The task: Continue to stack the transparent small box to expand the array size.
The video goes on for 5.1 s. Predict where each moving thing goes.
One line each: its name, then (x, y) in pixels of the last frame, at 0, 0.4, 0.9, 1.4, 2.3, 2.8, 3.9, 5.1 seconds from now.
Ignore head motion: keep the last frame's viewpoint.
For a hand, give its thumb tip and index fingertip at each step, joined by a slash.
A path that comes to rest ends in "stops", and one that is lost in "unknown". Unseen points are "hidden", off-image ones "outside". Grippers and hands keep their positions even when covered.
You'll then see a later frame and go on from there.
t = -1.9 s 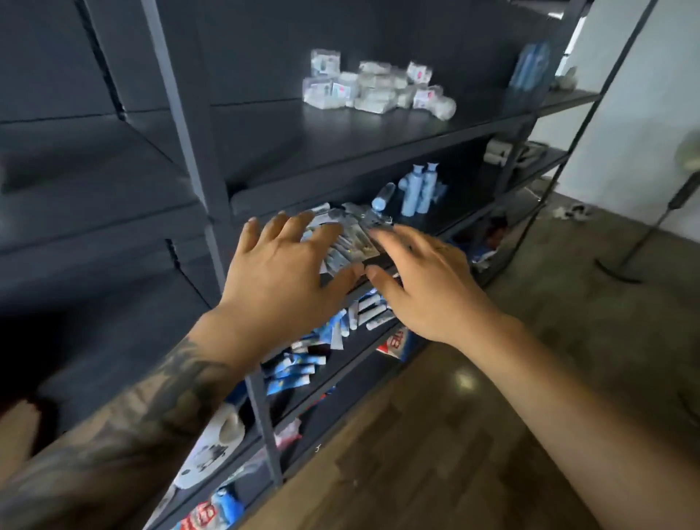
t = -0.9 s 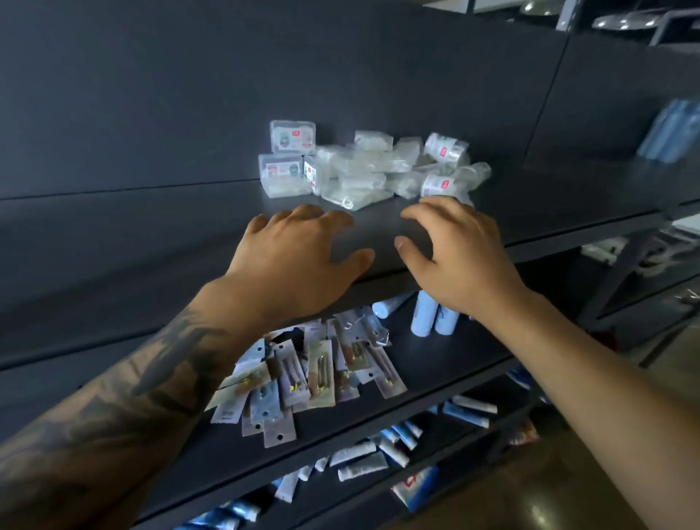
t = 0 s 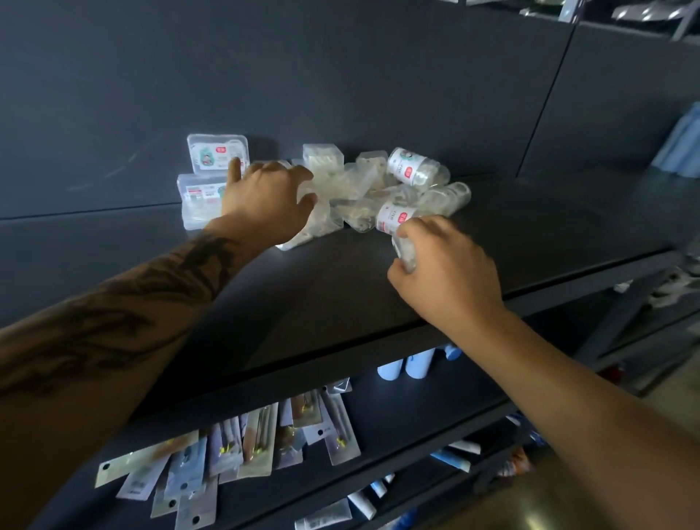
small transparent labeled box: hidden (261, 188) outside hidden hidden hidden hidden hidden
clear cylindrical plastic jar: (406, 249) (349, 226) outside hidden hidden hidden hidden hidden
left hand: (314, 193)/(308, 175) (271, 200)/(263, 174) outside unknown
right hand: (398, 260)/(402, 235) (343, 240)/(342, 214) (13, 387)/outside unknown

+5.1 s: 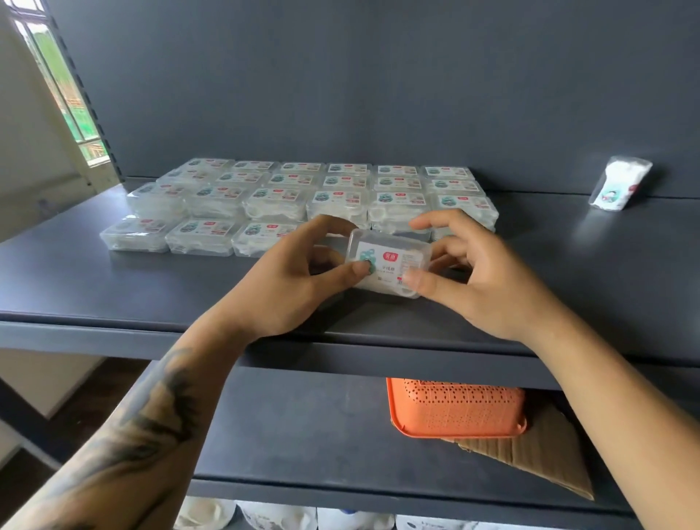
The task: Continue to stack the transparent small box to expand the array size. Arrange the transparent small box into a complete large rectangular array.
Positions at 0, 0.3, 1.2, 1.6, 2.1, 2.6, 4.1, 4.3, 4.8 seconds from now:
small transparent labeled box: (388, 263) (390, 263) (384, 273) (376, 278) (331, 242) stops
left hand: (365, 268)/(360, 242) (366, 301)/(369, 222) (352, 306)/(332, 252) (309, 323)/(287, 286) (309, 321)/(287, 289) (302, 326)/(282, 288) unknown
right hand: (407, 276)/(410, 234) (409, 272)/(412, 247) (400, 296)/(394, 263) (378, 321)/(371, 273) (335, 263)/(325, 235) (356, 288)/(371, 252) unknown

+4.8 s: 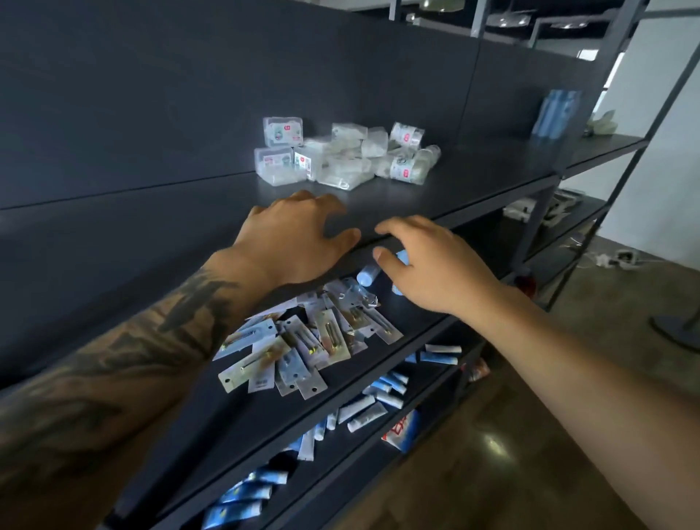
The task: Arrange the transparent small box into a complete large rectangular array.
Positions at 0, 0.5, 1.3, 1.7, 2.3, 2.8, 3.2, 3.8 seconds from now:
small transparent labeled box: (282, 131) (282, 131) (295, 133) (288, 133) (268, 185) (58, 455) hidden hidden
small transparent labeled box: hidden hidden (316, 140) (311, 144) (316, 167) (194, 344) hidden hidden
left hand: (359, 228)/(345, 204) (328, 152)/(311, 137) (286, 135)/(288, 117) (279, 136)/(285, 111) (272, 190)/(267, 156) (83, 477)/(36, 400) unknown
right hand: (377, 248)/(379, 226) (362, 163)/(357, 151) (310, 142)/(317, 140) (315, 147)/(312, 140) (318, 167)/(309, 160) (205, 342)/(178, 332) unknown

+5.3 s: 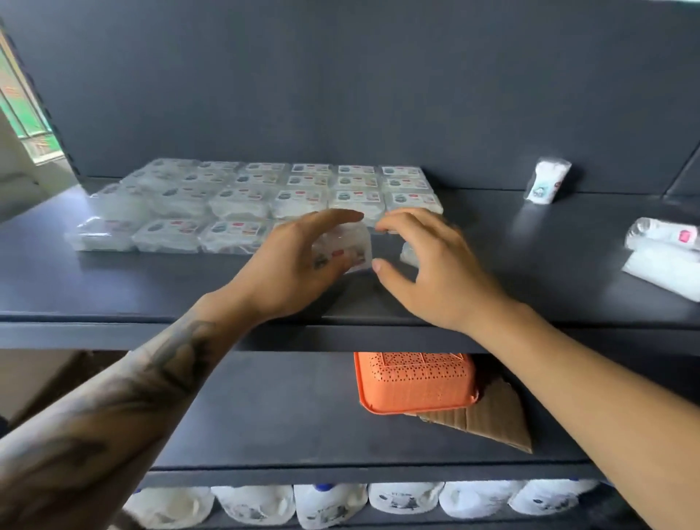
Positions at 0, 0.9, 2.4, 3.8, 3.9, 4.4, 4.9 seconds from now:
small transparent labeled box: (343, 247) (357, 248) (347, 242) (355, 237) stops
small transparent labeled box: (409, 255) (409, 255) (409, 255) (374, 279) (374, 280) (374, 277) (418, 268)
left hand: (351, 255)/(358, 216) (345, 278)/(341, 222) (301, 316)/(292, 283) (351, 287)/(342, 247) (352, 286)/(343, 243) (350, 281)/(346, 262) (364, 310)/(337, 271)
right hand: (378, 261)/(378, 232) (380, 240)/(380, 218) (356, 246)/(349, 236) (393, 254)/(379, 249) (394, 251)/(380, 246) (377, 307)/(371, 259) (417, 288)/(411, 251)

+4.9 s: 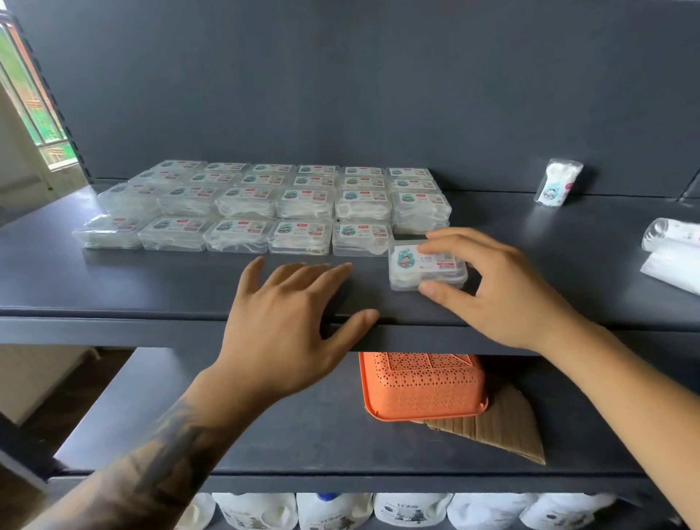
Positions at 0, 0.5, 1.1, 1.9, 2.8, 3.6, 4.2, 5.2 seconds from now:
small transparent labeled box: (427, 266) (427, 250) (420, 239) stops
left hand: (370, 308)/(343, 269) (379, 334)/(352, 285) (379, 334)/(350, 285) (511, 355)/(452, 296) outside outside outside outside
right hand: (426, 286)/(419, 249) (426, 261)/(422, 242) (427, 254)/(418, 225) (527, 351)/(518, 302) outside outside outside outside

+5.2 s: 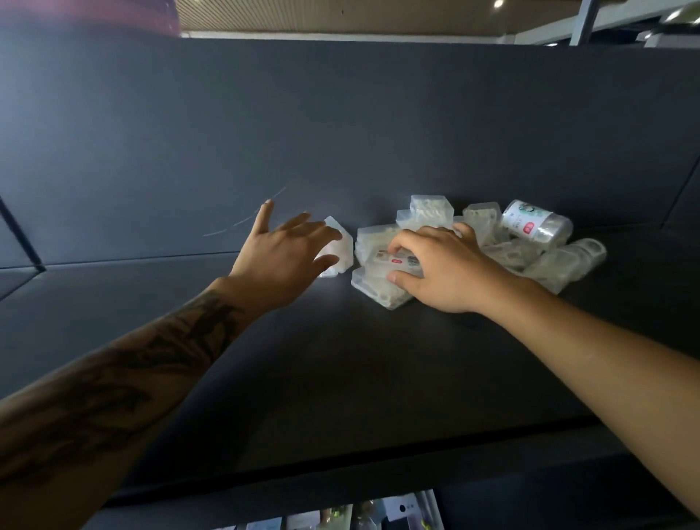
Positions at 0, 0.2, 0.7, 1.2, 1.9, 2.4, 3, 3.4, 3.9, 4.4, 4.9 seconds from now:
small transparent labeled box: (335, 247) (314, 250) (227, 339) (215, 342) hidden hidden hidden hidden hidden hidden outside
small transparent labeled box: (395, 261) (379, 263) (296, 310) (301, 325) outside hidden hidden hidden hidden outside outside
left hand: (335, 255)/(339, 232) (312, 254)/(312, 232) (213, 354)/(212, 334) (233, 359)/(199, 333) unknown
right hand: (387, 270)/(390, 250) (372, 270)/(372, 244) (289, 333)/(285, 294) (297, 351)/(290, 315) unknown

